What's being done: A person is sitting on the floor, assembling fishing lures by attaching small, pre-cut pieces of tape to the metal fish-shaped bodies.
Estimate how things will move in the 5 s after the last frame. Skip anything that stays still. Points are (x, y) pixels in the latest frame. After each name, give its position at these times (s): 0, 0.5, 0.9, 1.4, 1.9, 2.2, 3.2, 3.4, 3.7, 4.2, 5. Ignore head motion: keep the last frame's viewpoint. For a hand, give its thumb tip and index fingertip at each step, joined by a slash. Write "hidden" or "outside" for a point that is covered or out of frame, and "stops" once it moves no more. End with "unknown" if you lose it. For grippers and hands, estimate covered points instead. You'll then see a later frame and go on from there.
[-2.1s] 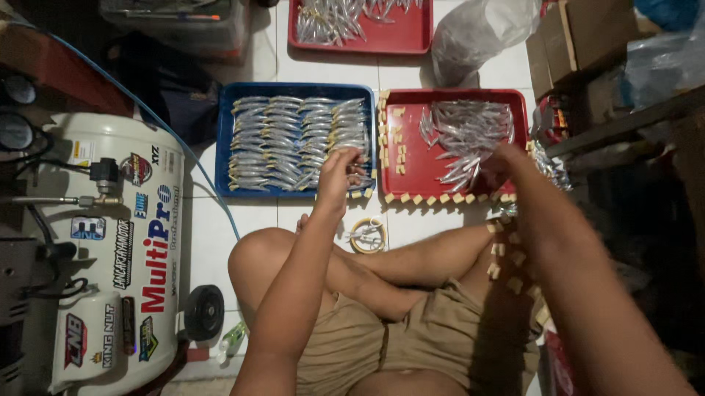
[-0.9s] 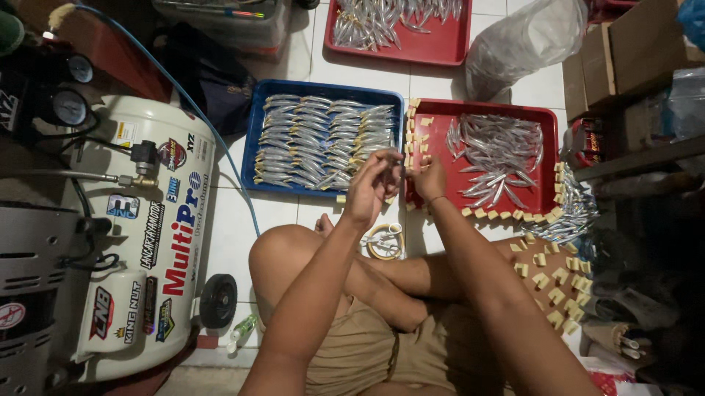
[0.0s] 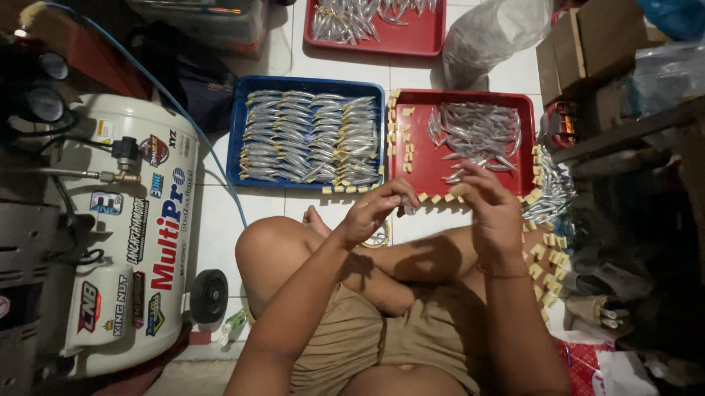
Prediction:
silver fish-shaped lure body: (407, 205) (428, 197) (418, 207) (419, 221) (415, 224) (414, 222) (416, 215) (417, 204) (415, 195) (415, 199) (406, 207)
small yellow tape piece: (458, 190) (466, 191) (455, 185) (427, 190) (423, 191) (428, 191) (435, 181) (440, 184) (430, 179) (426, 180) (424, 184)
left hand: (397, 197)/(418, 199) (426, 187)/(438, 177) (414, 197)/(426, 196) (415, 206)/(432, 210) (414, 205)/(431, 211) (413, 204)/(429, 211) (419, 194)/(435, 198) (419, 188)/(432, 188) (416, 194)/(422, 187) (418, 197)/(418, 189) (425, 207)/(417, 196)
right hand: (458, 187)/(463, 176) (464, 190)/(473, 181) (456, 185)/(461, 174) (431, 188)/(431, 180) (427, 188)/(428, 180) (435, 184)/(436, 177) (435, 187)/(443, 179) (436, 186)/(448, 165) (434, 196)/(455, 170) (438, 187)/(436, 190) (434, 177)/(432, 183)

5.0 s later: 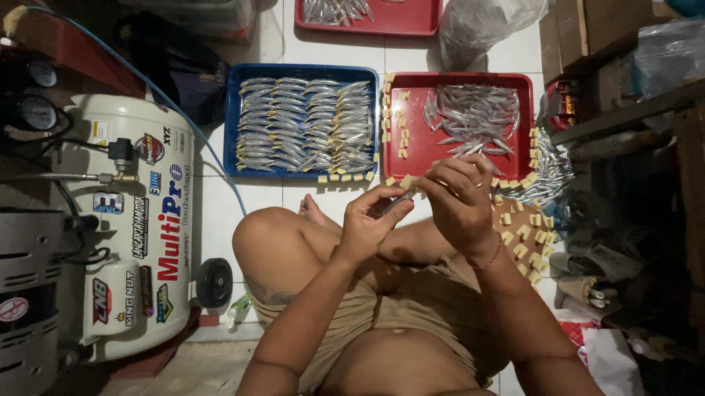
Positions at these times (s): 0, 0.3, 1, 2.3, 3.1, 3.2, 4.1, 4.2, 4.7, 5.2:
silver fish-shaped lure body: (394, 204) (398, 206) (404, 205) (400, 197) (400, 200) (400, 201) (404, 198) (405, 200) (402, 224) (396, 221)
left hand: (413, 203)/(405, 192) (416, 210)/(409, 195) (417, 210)/(414, 200) (414, 196)/(408, 183) (419, 200)/(413, 186) (416, 201)/(411, 186) (405, 198)/(406, 188) (406, 199)/(408, 189) (401, 198)/(418, 203) (399, 198)/(418, 205)
right hand: (418, 178)/(415, 184) (424, 183)/(424, 195) (425, 188)/(421, 189) (421, 182)/(421, 181) (421, 185)/(424, 181) (425, 187)/(425, 183) (432, 172)/(424, 162) (416, 190)/(417, 177) (416, 193)/(421, 191) (419, 176)/(412, 185)

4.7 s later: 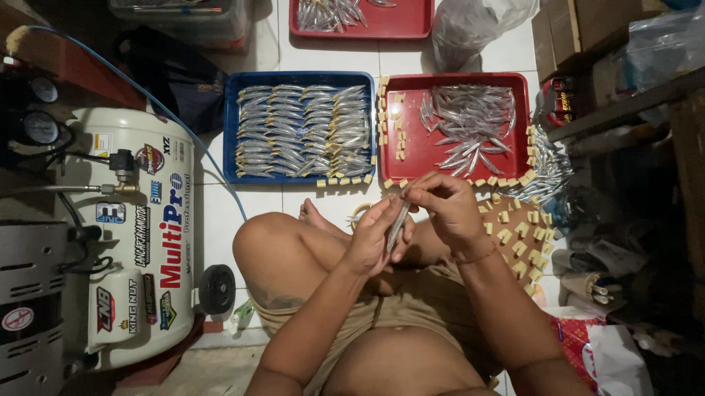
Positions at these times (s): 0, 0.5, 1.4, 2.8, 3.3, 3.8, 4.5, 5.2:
silver fish-shaped lure body: (398, 224) (392, 222) (394, 197) (290, 147) (292, 158) hidden hidden hidden
small yellow tape piece: (407, 191) (412, 191) (396, 177) hidden hidden hidden hidden hidden
silver fish-shaped lure body: hidden hidden hidden hidden (441, 164) (420, 198) (382, 201) (388, 193)
left hand: (396, 199)/(413, 203) (394, 198)/(413, 205) (380, 177)/(398, 169) (299, 148)/(299, 144) (298, 165)/(299, 167) (410, 200)/(414, 201) (376, 187)/(392, 182) (382, 187)/(396, 182)
right hand: (411, 193)/(416, 191) (413, 176)/(407, 186) (398, 207)/(387, 210) (462, 139)/(465, 134) (436, 159)/(435, 147) (406, 213)/(415, 195) (441, 151)/(453, 143) (404, 155)/(410, 151)

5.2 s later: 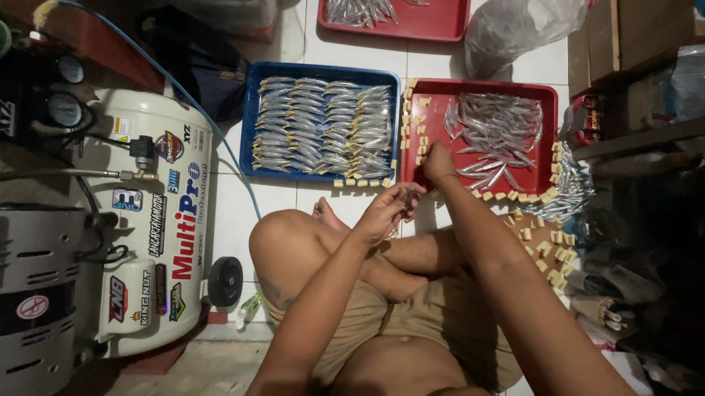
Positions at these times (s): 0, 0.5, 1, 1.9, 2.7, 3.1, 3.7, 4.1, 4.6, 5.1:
silver fish-shaped lure body: (410, 198) (407, 199) (411, 195) (438, 227) (432, 244) (431, 243) (429, 242) (430, 247) (420, 224) (423, 217)
small yellow tape piece: hidden (423, 149) (464, 150) (476, 232) (453, 217) (451, 215) (450, 212) (457, 215) (438, 200) (437, 200)
left hand: (405, 192)/(419, 187) (404, 188)/(418, 185) (403, 187)/(415, 183) (429, 218)/(448, 217) (436, 225)/(451, 229) (435, 224)/(451, 231) (434, 223)/(450, 230) (435, 227)/(446, 231) (424, 210)/(430, 206) (427, 212)/(429, 206)
right hand: (423, 158)/(429, 154) (417, 158)/(419, 151) (439, 150)/(448, 143) (475, 231)/(485, 221) (457, 213)/(462, 205) (457, 212)/(461, 202) (456, 210)/(459, 201) (448, 216)/(458, 202) (442, 226)/(459, 201) (447, 211)/(446, 213)

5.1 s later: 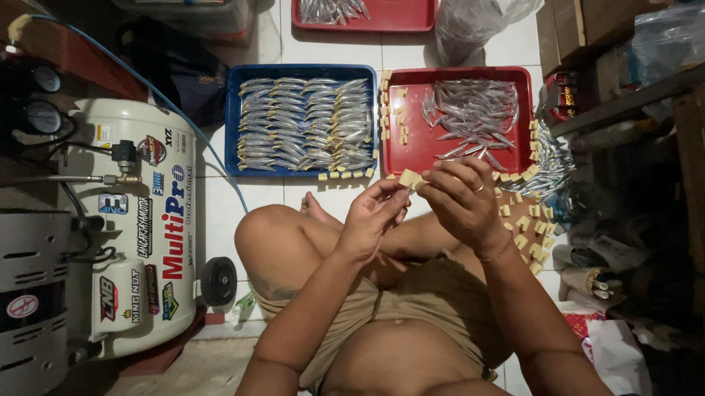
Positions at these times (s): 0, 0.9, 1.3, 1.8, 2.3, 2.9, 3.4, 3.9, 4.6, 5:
silver fish-shaped lure body: (401, 198) (411, 196) (417, 199) (399, 194) (398, 193) (407, 193) (408, 196) (405, 209) (399, 222) (401, 223)
small yellow tape piece: (411, 179) (420, 181) (419, 184) (416, 179) (415, 175) (420, 179) (418, 182) (419, 178) (420, 190) (416, 191)
left hand: (403, 193)/(406, 188) (413, 196)/(414, 190) (420, 202)/(417, 193) (415, 193)/(413, 179) (413, 190)/(408, 175) (413, 197)/(409, 180) (413, 202)/(412, 187) (403, 197)/(410, 187) (398, 197)/(416, 199) (401, 200)/(419, 202)
right hand: (419, 187)/(418, 189) (434, 183)/(431, 182) (424, 186)/(429, 180) (404, 191)/(423, 190) (423, 178)/(421, 174) (422, 185)/(422, 181) (419, 178)/(418, 177) (416, 185)/(414, 169) (425, 173)/(419, 184) (422, 185)/(420, 186)

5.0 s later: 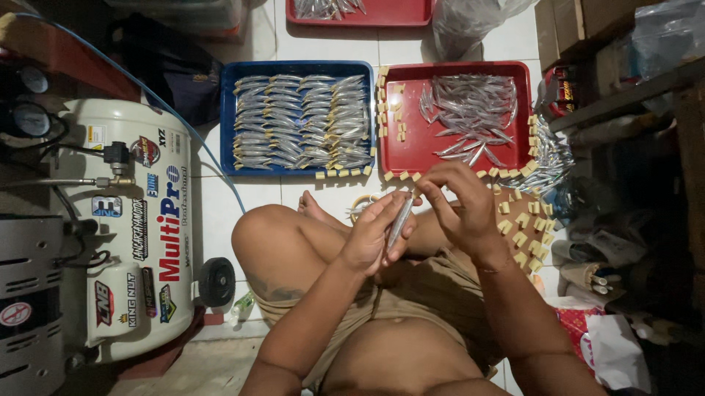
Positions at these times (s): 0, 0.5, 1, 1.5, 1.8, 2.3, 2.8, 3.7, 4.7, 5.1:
silver fish-shaped lure body: (399, 222) (396, 189) (406, 197) (402, 132) (392, 125) (281, 129) (282, 139) hidden hidden hidden
small yellow tape piece: (414, 189) (394, 171) (393, 185) (384, 129) (376, 122) hidden hidden hidden hidden hidden
silver fish-shaped lure body: hidden hidden hidden hidden hidden hidden hidden (454, 166) (401, 183) (409, 194)
small yellow tape piece: hidden hidden hidden hidden hidden (402, 136) (404, 137) hidden (441, 166) (454, 193)
left hand: (399, 198)/(417, 200) (389, 182)/(401, 172) (391, 178)/(396, 175) (380, 131)/(384, 130) (367, 128)/(374, 126) (297, 140)/(296, 145) (297, 148)/(298, 151) (327, 120)/(325, 121) (388, 176)/(410, 167) (396, 189)/(417, 178)
right hand: (420, 184)/(417, 184) (401, 209)/(407, 194) (407, 207)/(407, 189) (417, 140)/(410, 128) (403, 134)/(403, 123) (415, 134)/(416, 131) (406, 136)/(410, 134) (444, 149)/(451, 147) (448, 173)/(434, 152) (452, 196)/(461, 187)

